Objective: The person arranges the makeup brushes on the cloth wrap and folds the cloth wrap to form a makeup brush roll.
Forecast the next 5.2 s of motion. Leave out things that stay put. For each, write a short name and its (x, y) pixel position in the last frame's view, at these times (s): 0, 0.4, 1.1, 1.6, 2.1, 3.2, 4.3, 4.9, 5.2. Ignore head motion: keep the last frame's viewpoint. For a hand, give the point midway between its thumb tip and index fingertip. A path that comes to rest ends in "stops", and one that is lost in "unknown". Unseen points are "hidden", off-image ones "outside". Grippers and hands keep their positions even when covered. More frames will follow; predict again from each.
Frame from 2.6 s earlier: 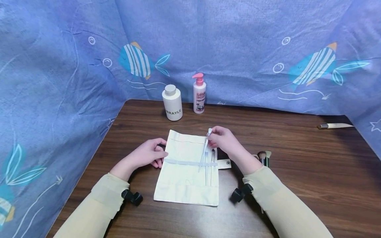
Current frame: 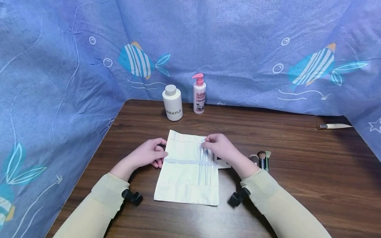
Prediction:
right hand: (203, 146) (203, 148) (202, 151) (201, 150) (202, 147) (222, 141) (246, 146) (260, 152) (268, 157)

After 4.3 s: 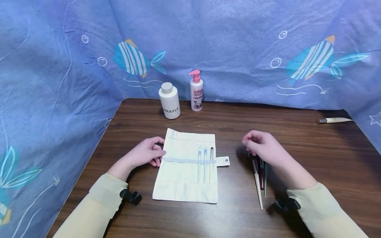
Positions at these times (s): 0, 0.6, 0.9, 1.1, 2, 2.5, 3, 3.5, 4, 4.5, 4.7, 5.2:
green makeup brush: (266, 173) (266, 173) (266, 173) (266, 173) (270, 174) (275, 172) (274, 164) (275, 160) (273, 155) (272, 154) (271, 153) (267, 155)
right hand: (245, 143) (259, 149) (267, 154) (271, 158) (269, 162) (270, 160) (271, 152) (269, 145) (268, 141) (267, 141) (266, 141) (263, 145)

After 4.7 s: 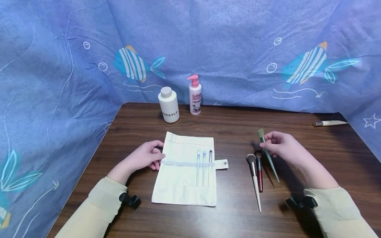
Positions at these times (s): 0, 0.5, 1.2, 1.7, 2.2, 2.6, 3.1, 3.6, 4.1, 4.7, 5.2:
green makeup brush: (268, 155) (264, 157) (261, 157) (261, 157) (258, 158) (254, 157) (241, 157) (228, 153) (221, 151) (208, 153) (202, 153)
right hand: (263, 143) (261, 147) (258, 146) (258, 147) (255, 149) (253, 147) (243, 147) (233, 140) (224, 140) (212, 138) (205, 138)

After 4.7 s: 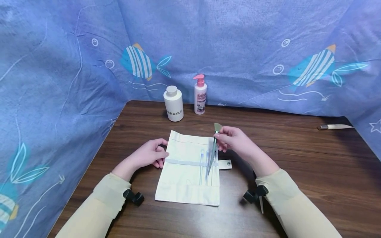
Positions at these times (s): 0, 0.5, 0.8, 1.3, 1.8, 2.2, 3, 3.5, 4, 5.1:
green makeup brush: (213, 153) (206, 153) (203, 151) (206, 143) (205, 141) (205, 143) (202, 148) (199, 151) (197, 152) (195, 158)
right hand: (217, 138) (210, 138) (206, 138) (210, 133) (210, 133) (209, 134) (206, 138) (204, 140) (202, 141) (199, 145)

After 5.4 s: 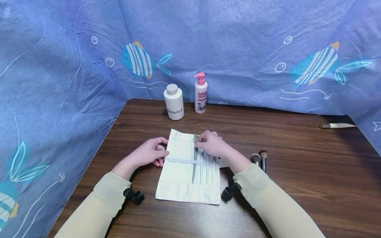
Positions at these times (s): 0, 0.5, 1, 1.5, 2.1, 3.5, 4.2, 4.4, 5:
right hand: (198, 146) (198, 147) (198, 148) (199, 148) (199, 152) (202, 146) (210, 142) (217, 142) (233, 144)

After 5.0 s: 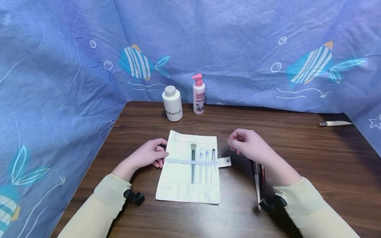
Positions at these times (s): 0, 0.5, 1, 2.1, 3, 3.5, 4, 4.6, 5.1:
right hand: (231, 144) (236, 145) (248, 149) (264, 157) (265, 167) (264, 164) (266, 163) (268, 162) (265, 156)

